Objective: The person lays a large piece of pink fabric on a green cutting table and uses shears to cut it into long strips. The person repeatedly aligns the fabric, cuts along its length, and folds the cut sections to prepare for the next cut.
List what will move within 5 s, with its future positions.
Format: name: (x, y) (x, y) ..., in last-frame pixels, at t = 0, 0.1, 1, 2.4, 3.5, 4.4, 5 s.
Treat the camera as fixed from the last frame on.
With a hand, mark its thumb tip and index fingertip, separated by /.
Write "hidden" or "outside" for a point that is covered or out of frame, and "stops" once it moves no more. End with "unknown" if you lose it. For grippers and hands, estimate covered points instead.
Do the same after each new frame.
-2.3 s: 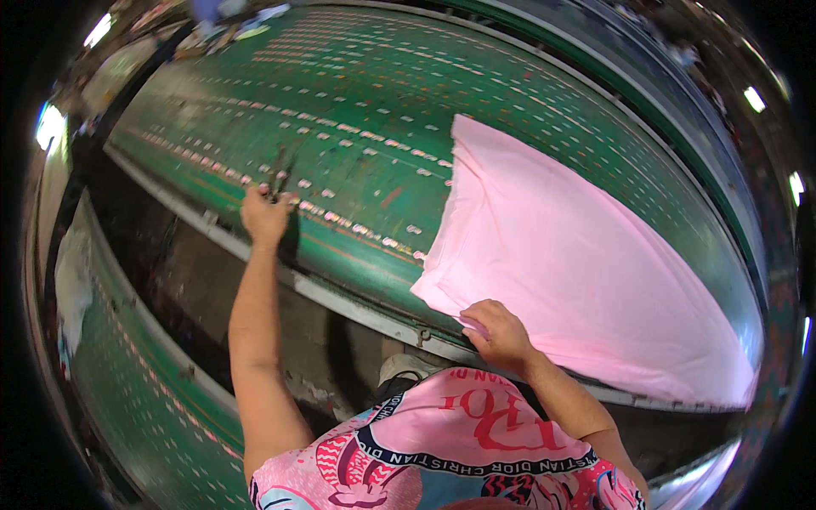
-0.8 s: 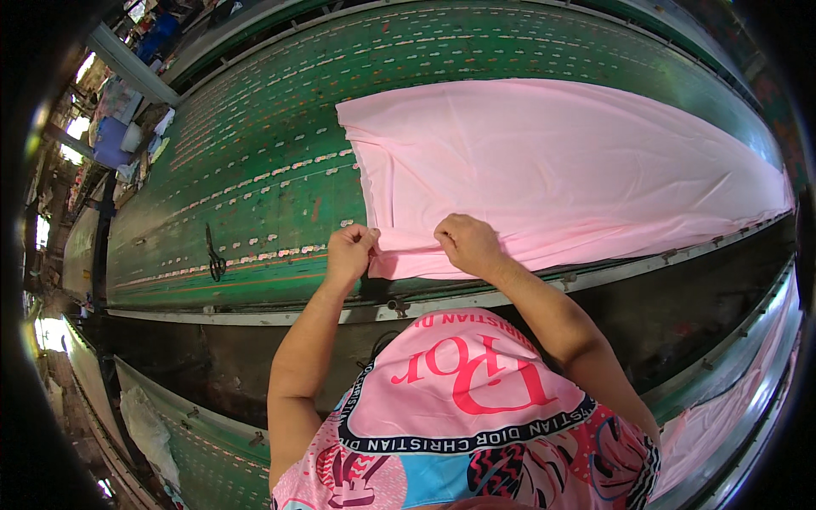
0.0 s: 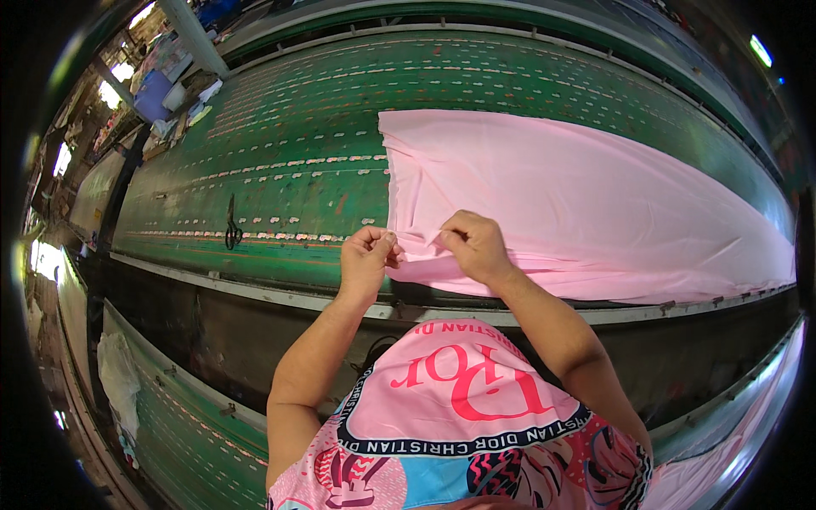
large pink fabric: (567, 204) (571, 204) (606, 215) (566, 288) outside (522, 81) (518, 145)
left hand: (392, 233)/(394, 239) (382, 230)/(387, 239) (296, 143)/(309, 105) (418, 190)/(419, 154) outside (394, 162)/(409, 174) (312, 210)/(334, 187)
right hand: (446, 233)/(447, 233) (468, 209)/(467, 210) (628, 238)/(641, 221) (522, 471)/(541, 460) unknown

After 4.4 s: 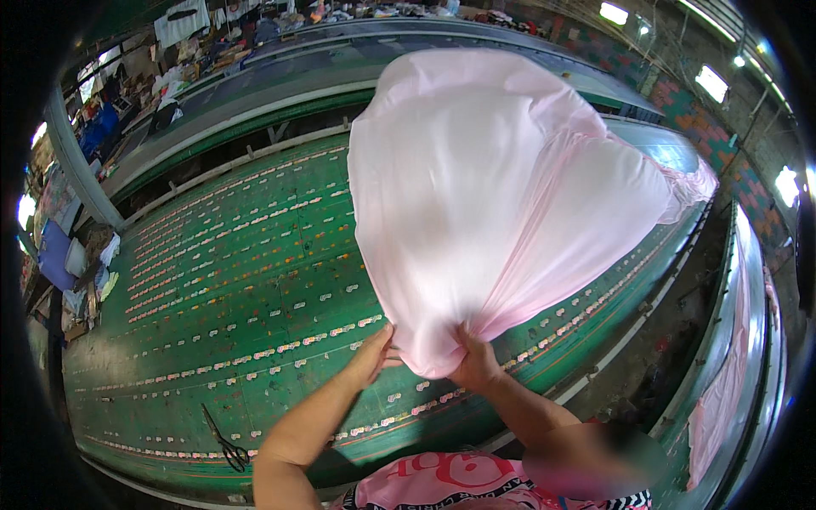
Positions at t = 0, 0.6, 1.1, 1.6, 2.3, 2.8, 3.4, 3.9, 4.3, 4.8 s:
large pink fabric: (491, 198) (541, 281) (577, 271) (519, 242) (518, 147) (499, 189) (502, 212) (509, 229) (503, 249) (500, 253)
left hand: (390, 325)/(400, 327) (397, 439)/(395, 401) (266, 484)/(262, 456) (469, 483)/(462, 483) (192, 139)/(194, 149) (329, 254)/(327, 254) (369, 332)/(363, 342) (341, 346)/(350, 349) (351, 328)/(357, 325) (379, 391)/(384, 394)
right hand: (444, 342)/(437, 329) (540, 365)/(519, 359) (687, 271)/(681, 263) (642, 233)/(636, 230) (638, 108)/(624, 103) (606, 191)/(596, 190) (592, 240)/(589, 238) (593, 274)/(592, 269) (505, 317)/(486, 325) (574, 282)/(567, 279)

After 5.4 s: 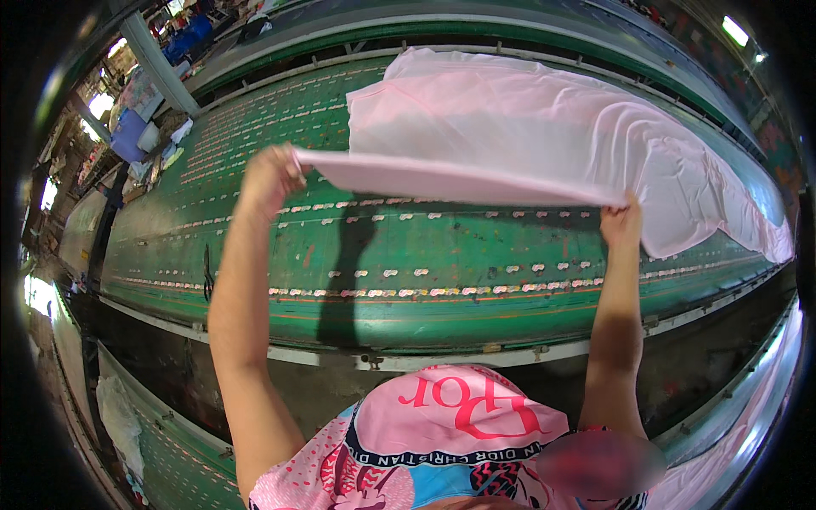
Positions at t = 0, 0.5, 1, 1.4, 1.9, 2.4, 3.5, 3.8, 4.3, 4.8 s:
large pink fabric: (535, 140) (547, 158) (540, 140) (522, 131) (531, 149) (526, 162) (496, 175) (496, 186) (491, 176) (497, 188)
left hand: (285, 154)/(292, 161) (321, 237)/(319, 240) (332, 203)/(331, 213) (319, 200)/(322, 221) (321, 215)/(327, 230) (332, 257)/(328, 273) (312, 260)/(310, 266) (322, 280)/(317, 288) (312, 266)/(305, 278) (323, 296)/(319, 306)
right hand: (627, 192)/(622, 190) (575, 237)/(570, 242) (583, 205)/(582, 205) (581, 206)/(581, 211) (573, 234)/(571, 243) (572, 250)/(571, 257) (507, 249)/(508, 260) (494, 282)/(500, 300) (498, 274)/(503, 295) (489, 301)/(494, 317)

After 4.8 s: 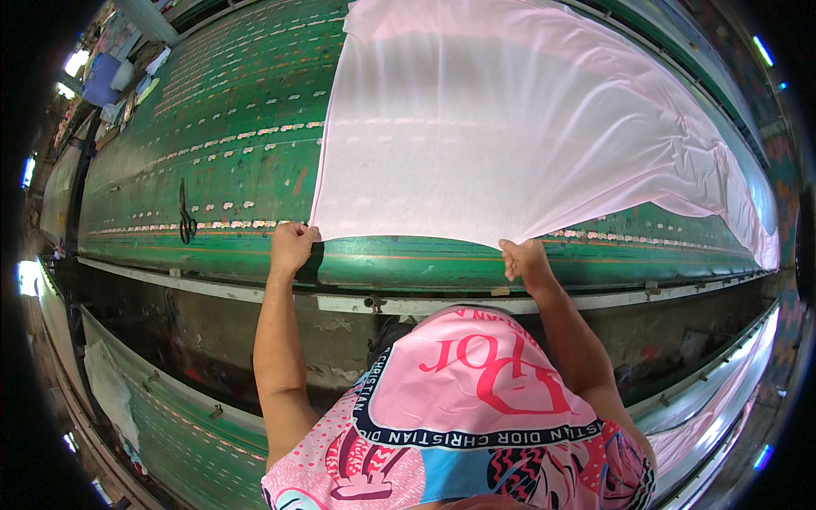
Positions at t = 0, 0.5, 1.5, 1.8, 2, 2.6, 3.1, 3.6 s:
large pink fabric: (523, 121) (520, 113) (520, 129) (521, 126) (517, 124) (525, 101) (558, 126) (598, 148)
left hand: (314, 227)/(310, 239) (293, 200)/(289, 201) (304, 239)/(306, 236) (307, 238)/(307, 235) (308, 234)/(303, 226) (392, 138)/(376, 108) (496, 251)/(501, 236) (481, 241)/(481, 237)
right hand: (502, 241)/(505, 259) (523, 217)/(521, 244) (499, 251)/(501, 268) (499, 251)/(502, 269) (500, 254)/(504, 271) (503, 251)/(502, 271) (497, 244)/(493, 260) (618, 197)/(614, 199)

